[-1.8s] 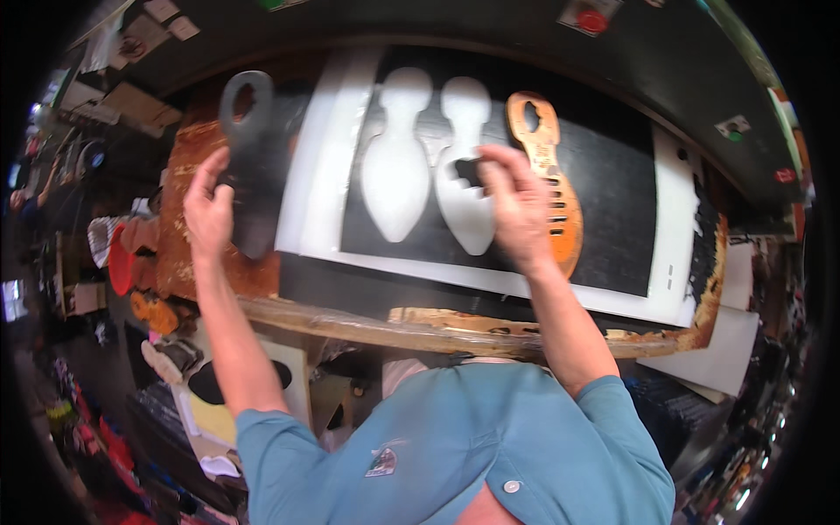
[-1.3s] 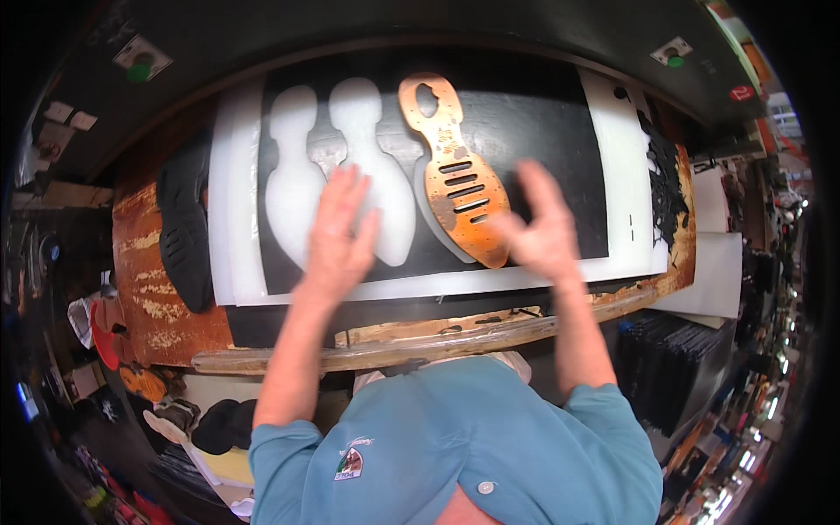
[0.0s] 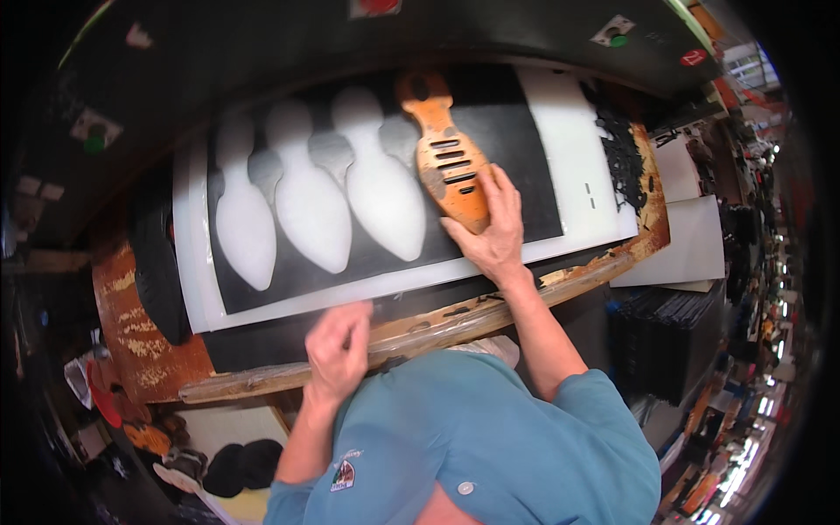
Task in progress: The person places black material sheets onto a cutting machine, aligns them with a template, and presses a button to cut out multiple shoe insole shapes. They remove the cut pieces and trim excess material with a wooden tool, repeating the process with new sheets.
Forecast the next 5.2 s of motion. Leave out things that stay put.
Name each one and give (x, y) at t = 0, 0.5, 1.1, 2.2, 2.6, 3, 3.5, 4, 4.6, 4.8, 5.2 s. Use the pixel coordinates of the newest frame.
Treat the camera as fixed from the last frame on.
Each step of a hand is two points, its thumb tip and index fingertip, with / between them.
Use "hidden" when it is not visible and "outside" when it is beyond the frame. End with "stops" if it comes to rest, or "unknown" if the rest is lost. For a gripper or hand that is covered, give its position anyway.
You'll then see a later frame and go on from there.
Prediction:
orange wooden cutting die: (445, 151) (399, 159) (399, 159) (399, 159) (446, 201) (483, 209) (639, 206) (569, 214) (571, 221) (547, 233) (525, 238)
white cutting board: (400, 190) (411, 186) (408, 185) (392, 218) (422, 259) stops
worn wooden sliding table: (413, 319) (424, 289) (439, 257) (428, 320) (462, 387) stops
black slotted insole: hidden hidden hidden hidden hidden (518, 307) (676, 262) (585, 280) (605, 279) (595, 300) (481, 326)
left hand: (361, 319)/(364, 310) (365, 313)/(359, 323) (347, 284)/(337, 299) (368, 349)/(361, 358) (433, 292)/(430, 270) (434, 287)/(430, 261) (425, 288)/(424, 263) (422, 285)/(421, 262) (450, 284)/(435, 255) (578, 361)/(558, 290) (432, 349)/(436, 327)
right hand: (448, 223)/(480, 172) (526, 158)/(532, 149) (557, 218)/(559, 221) (549, 272)/(546, 274) (458, 316)/(476, 266) (537, 325)/(522, 265) (688, 313)/(670, 258) (588, 280)/(613, 243) (612, 303)/(603, 262) (600, 328)/(587, 282) (573, 328)/(562, 279)

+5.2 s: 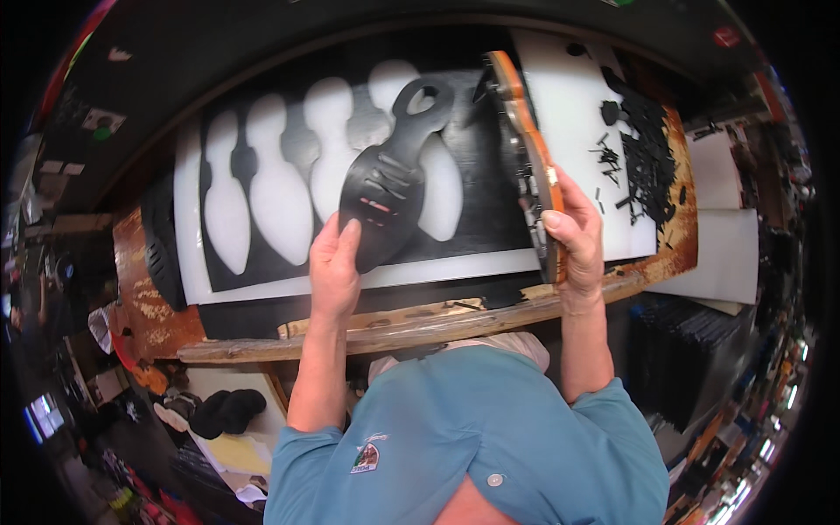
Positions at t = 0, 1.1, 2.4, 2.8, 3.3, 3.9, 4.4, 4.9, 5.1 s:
orange wooden cutting die: (529, 164) (580, 165) (523, 153) (452, 103) (453, 101) (461, 115) (468, 117) (470, 121) (471, 124)
black slotted insole: (394, 171) (158, 249) stops
left hand: (358, 221)/(370, 200) (218, 165)/(205, 146) (411, 135)/(406, 102) (394, 143)/(391, 115) (396, 141)/(392, 116) (384, 134)/(384, 106) (400, 160)/(407, 126) (419, 164)/(418, 125) (421, 164)/(418, 127)
right hand: (545, 214)/(539, 162) (603, 238)/(586, 181) (512, 228)/(545, 179) (445, 175)/(466, 126) (445, 172)/(470, 124) (498, 127)/(497, 114) (456, 176)/(479, 131) (469, 181)/(481, 126) (468, 184)/(479, 131)

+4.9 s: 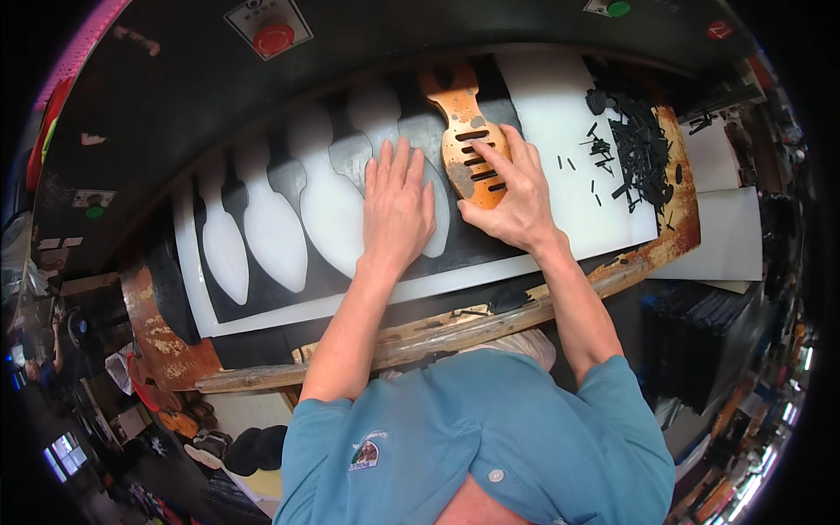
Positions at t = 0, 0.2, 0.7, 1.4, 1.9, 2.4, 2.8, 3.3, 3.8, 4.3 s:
orange wooden cutting die: (467, 138) (469, 140) (470, 150) (481, 196) (481, 196) (481, 196) (481, 196) (485, 249) (563, 239) (667, 258)
white cutting board: (400, 190) (400, 190) (400, 190) (410, 193) (440, 170) (407, 183) (410, 233) (405, 251) stops
worn wooden sliding table: (433, 328) (433, 328) (433, 328) (449, 286) (454, 261) (437, 253) (436, 315) (436, 365) stops
black slotted insole: hidden hidden hidden hidden hidden hidden hidden hidden (542, 294) (680, 312)
left hand: (423, 188)/(418, 150) (425, 188)/(419, 152) (418, 275)/(419, 255) (415, 302)/(409, 310) (413, 285)/(403, 289) (412, 290)/(403, 295) (437, 361)/(432, 365) (451, 299)/(447, 275) (442, 292)/(439, 266) (437, 292)/(433, 267)
right hand: (472, 202)/(479, 147) (472, 204)/(478, 152) (471, 211)/(492, 162) (683, 147)/(671, 149) (568, 229)/(571, 238) (557, 241)/(561, 246) (571, 287)/(568, 291) (476, 333)/(492, 291) (573, 332)/(564, 264) (692, 358)/(682, 303)

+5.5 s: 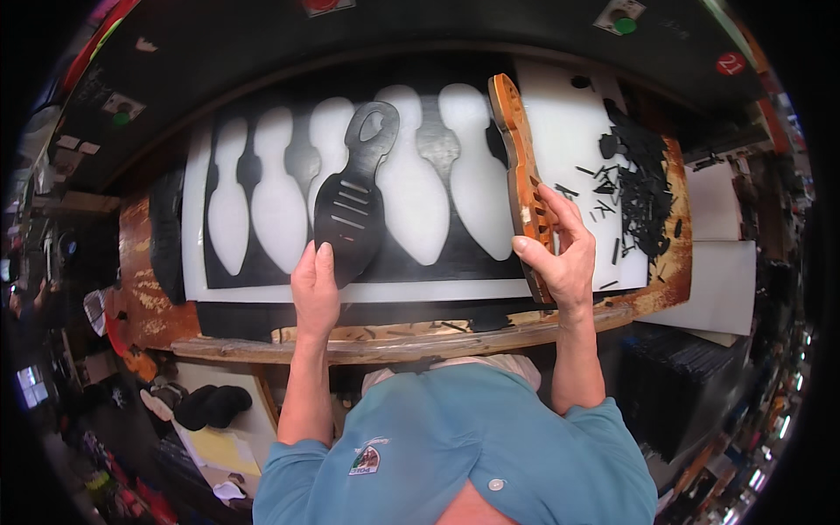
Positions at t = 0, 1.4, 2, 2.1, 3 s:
orange wooden cutting die: (521, 184) (512, 164) (507, 158) (508, 156) (446, 183)
black material sheet: (374, 177) (374, 177) (353, 166) (349, 167) (356, 215)
black slotted insole: (354, 194) (175, 220) (166, 240) stops
left hand: (328, 243)/(343, 235) (167, 261)/(159, 254) (350, 280)/(351, 253) (347, 272)/(344, 257) (382, 378)/(373, 380)
right hand: (512, 241)/(536, 189) (509, 237)/(525, 182) (501, 235)/(525, 176) (502, 230)/(527, 172) (442, 266)/(458, 207)

